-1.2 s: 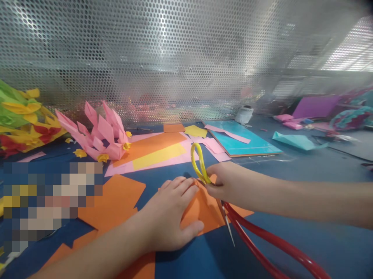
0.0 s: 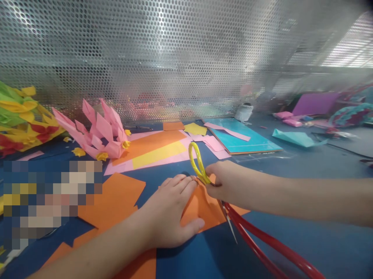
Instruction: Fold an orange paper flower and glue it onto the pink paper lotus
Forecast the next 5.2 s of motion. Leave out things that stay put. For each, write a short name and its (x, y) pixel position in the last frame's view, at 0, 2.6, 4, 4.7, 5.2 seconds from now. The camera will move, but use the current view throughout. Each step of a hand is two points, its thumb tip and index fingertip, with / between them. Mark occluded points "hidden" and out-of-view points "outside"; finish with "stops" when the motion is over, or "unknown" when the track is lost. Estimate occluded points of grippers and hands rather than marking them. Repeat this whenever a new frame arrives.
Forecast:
scissors with yellow and red handles: (220, 198) (230, 213) (240, 227) (249, 240) (253, 245)
left hand: (202, 223)/(198, 183) (203, 224)/(202, 187) (202, 224)/(203, 193) stops
right hand: (216, 191)/(215, 191) (225, 204)/(219, 204) (236, 220)/(239, 220) (240, 229)/(247, 229) unknown

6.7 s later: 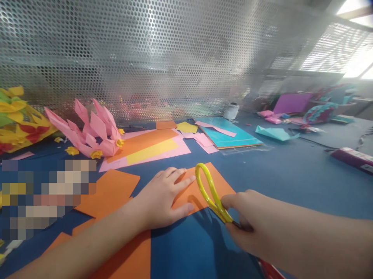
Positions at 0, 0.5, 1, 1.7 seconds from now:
scissors with yellow and red handles: (245, 236) hidden hidden (227, 157)
left hand: (192, 207)/(195, 179) (190, 207)/(193, 178) (186, 214)/(197, 177) (188, 203)/(189, 184)

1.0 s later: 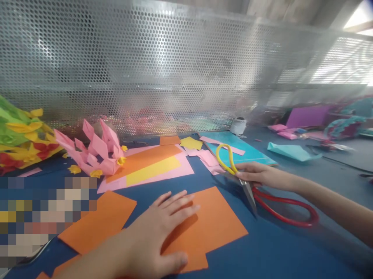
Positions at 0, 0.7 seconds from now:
left hand: (185, 260)/(200, 209) (189, 243)/(191, 216)

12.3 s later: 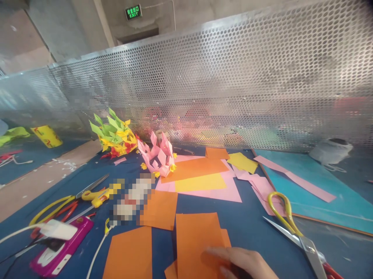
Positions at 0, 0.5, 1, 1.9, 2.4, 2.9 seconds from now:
orange paper sheet: hidden hidden (206, 255) (231, 244) (225, 226) (226, 250)
bunch of orange paper pieces: (171, 272) hidden hidden (151, 228) stops

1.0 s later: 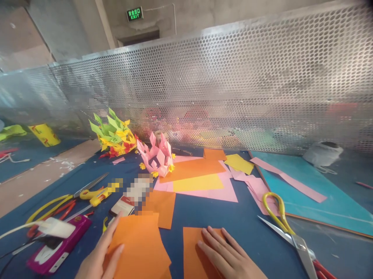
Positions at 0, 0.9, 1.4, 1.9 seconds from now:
orange paper sheet: (203, 253) (227, 242) (221, 224) (221, 247)
right hand: outside/(195, 244) (240, 227)/(237, 230) (244, 223)/(241, 209) (226, 276)/(231, 229)

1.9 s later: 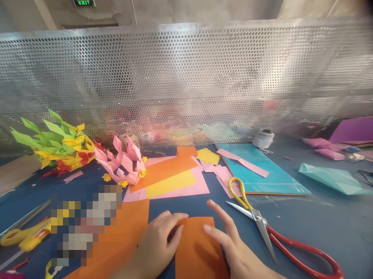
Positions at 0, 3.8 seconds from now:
orange paper sheet: (197, 248) (205, 247)
left hand: (178, 225)/(188, 219) (185, 251)/(190, 260)
right hand: (204, 277)/(203, 226) (210, 231)/(198, 233)

